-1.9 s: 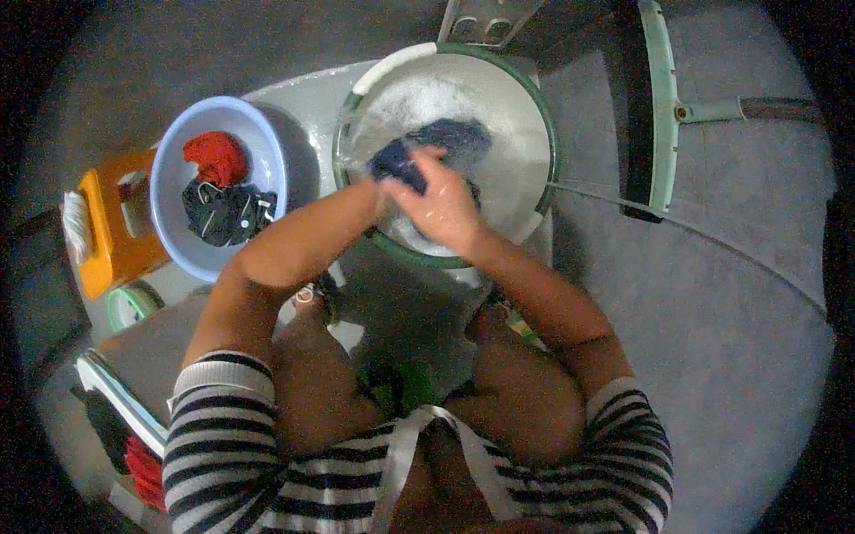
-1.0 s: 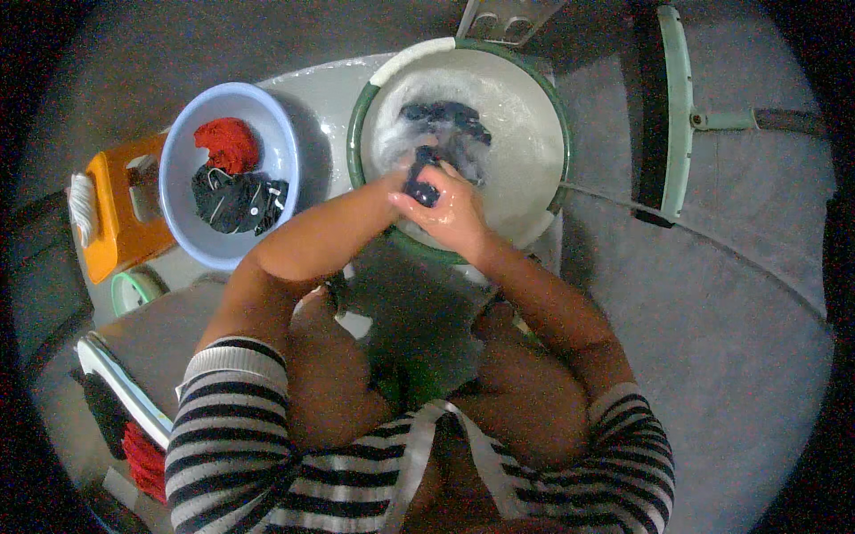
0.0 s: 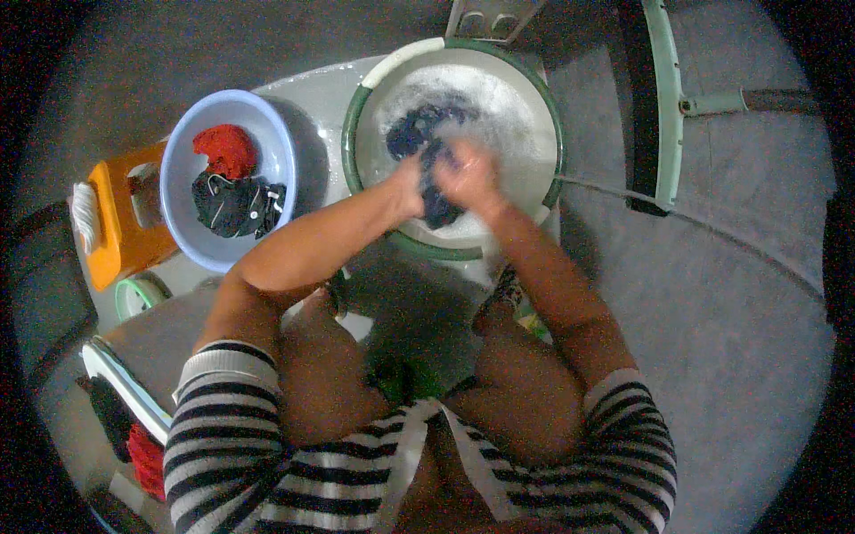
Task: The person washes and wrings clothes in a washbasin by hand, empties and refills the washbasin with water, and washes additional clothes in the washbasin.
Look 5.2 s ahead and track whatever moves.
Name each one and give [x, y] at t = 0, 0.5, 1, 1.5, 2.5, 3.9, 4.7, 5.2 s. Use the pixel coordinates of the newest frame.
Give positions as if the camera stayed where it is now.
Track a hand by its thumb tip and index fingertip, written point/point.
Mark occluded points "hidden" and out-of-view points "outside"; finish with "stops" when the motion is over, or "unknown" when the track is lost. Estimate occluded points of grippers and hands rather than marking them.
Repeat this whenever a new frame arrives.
navy blue garment: [430, 150] [455, 142] [463, 167] [463, 149] [480, 149] [463, 179] [440, 138] [428, 159]
left hand: [444, 146]/[465, 153] [432, 158]/[447, 174] [454, 146]/[476, 159] [429, 178]/[442, 127] [430, 191]/[430, 142] [420, 135]/[425, 141] [421, 116]/[403, 122] [443, 131]/[461, 142]
right hand: [437, 163]/[453, 160] [463, 191]/[469, 177] [500, 139]/[511, 141] [482, 163]/[506, 126] [451, 179]/[451, 143] [457, 158]/[457, 146] [460, 164]/[470, 132] [428, 168]/[438, 149]

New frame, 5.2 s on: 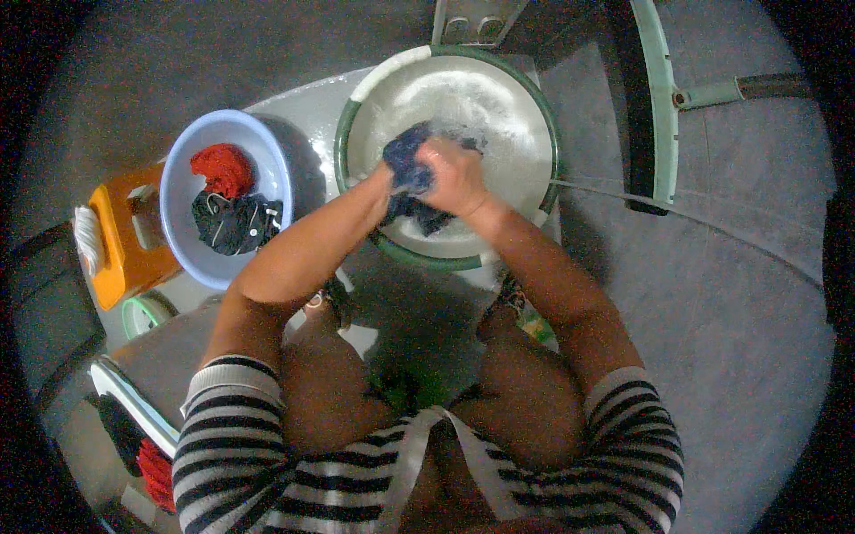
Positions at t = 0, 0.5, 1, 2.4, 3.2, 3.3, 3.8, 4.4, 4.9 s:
navy blue garment: [414, 171] [440, 178] [431, 174] [446, 140] [449, 145] [455, 143] [465, 159] [436, 165] [455, 148]
left hand: [427, 141]/[446, 151] [405, 224]/[413, 205] [445, 92]/[437, 86] [362, 126]/[368, 129] [421, 156]/[423, 134] [415, 173]/[417, 158] [488, 81]/[488, 71] [416, 189]/[417, 145] [446, 131]/[467, 145]
right hand: [413, 181]/[421, 162] [430, 236]/[407, 221] [483, 92]/[477, 89] [451, 236]/[452, 234] [451, 163]/[449, 136] [447, 178]/[443, 153] [511, 75]/[503, 71] [460, 179]/[464, 154] [418, 153]/[424, 150]

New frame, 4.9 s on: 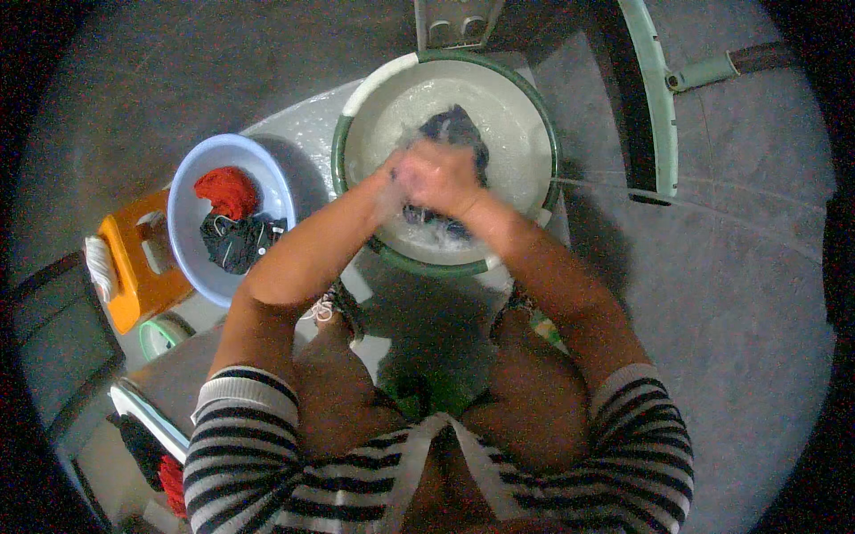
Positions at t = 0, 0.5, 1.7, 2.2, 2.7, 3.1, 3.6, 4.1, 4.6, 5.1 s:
navy blue garment: [452, 154] [446, 167] [436, 179] [440, 179] [445, 180] [431, 140] [437, 195] [492, 104] [436, 140] hidden
left hand: [442, 137]/[465, 148] [422, 187]/[430, 137] [399, 173]/[396, 152] unknown
right hand: [415, 162]/[420, 157] [465, 187]/[457, 157] [507, 173]/[507, 167] unknown

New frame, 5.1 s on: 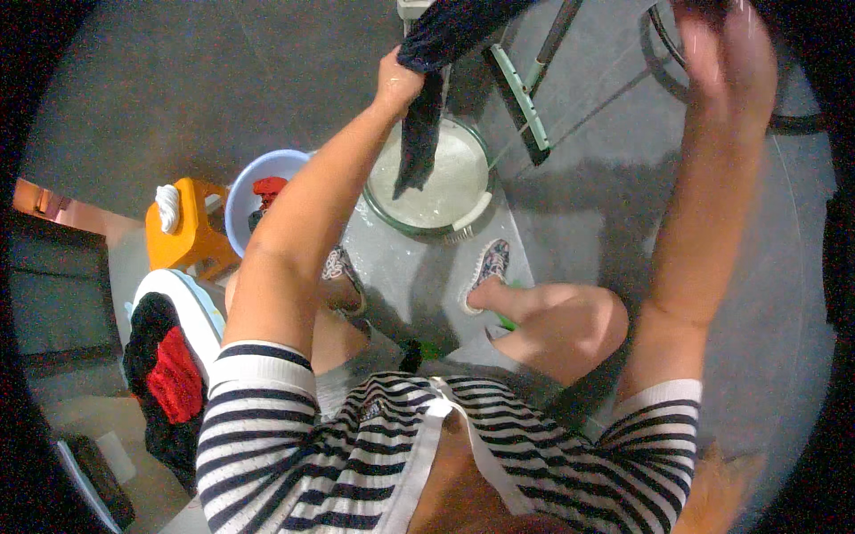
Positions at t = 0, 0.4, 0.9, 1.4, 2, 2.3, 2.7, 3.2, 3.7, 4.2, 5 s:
navy blue garment: [438, 47] [461, 96] [435, 128] [443, 193] [438, 216] [457, 178] [508, 174] [440, 213] [332, 167] [277, 180] [277, 180]
black shorts with white trim: [256, 218] [256, 218] [256, 218] [256, 218] [256, 218] [256, 218] [256, 218] [256, 218] [256, 218] [273, 213] [400, 119]
left hand: [428, 61]/[424, 55] [475, 41]/[471, 34] [398, 127]/[387, 116] [400, 165]/[433, 160] [437, 181]/[458, 175] [440, 151]/[456, 143] [491, 185]/[502, 160] [469, 248]/[480, 235] [273, 172]/[282, 180] [283, 244]/[266, 247] [361, 121]/[371, 131]
right hand: [726, 10]/outside [493, 170]/[515, 163] [478, 126]/[482, 115] [444, 182]/[436, 171] [480, 246]/[438, 204] [480, 183]/[474, 161] [476, 146]/[455, 150] [425, 196]/[434, 203] [344, 151]/[332, 153] [314, 157]/[319, 169] [449, 139]/[454, 133]

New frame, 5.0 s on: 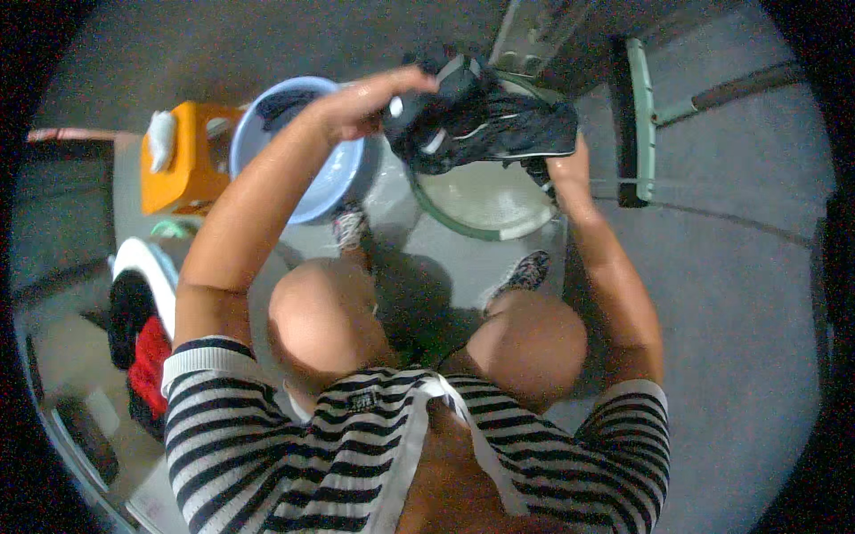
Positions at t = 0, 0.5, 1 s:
black shorts with white trim: [478, 120] [498, 147] [461, 169]
left hand: [410, 82]/[422, 95] [462, 183]/[466, 143] [454, 129]/[434, 123]
right hand: [529, 130]/[536, 122] [478, 182]/[501, 151] [498, 149]/[510, 142]

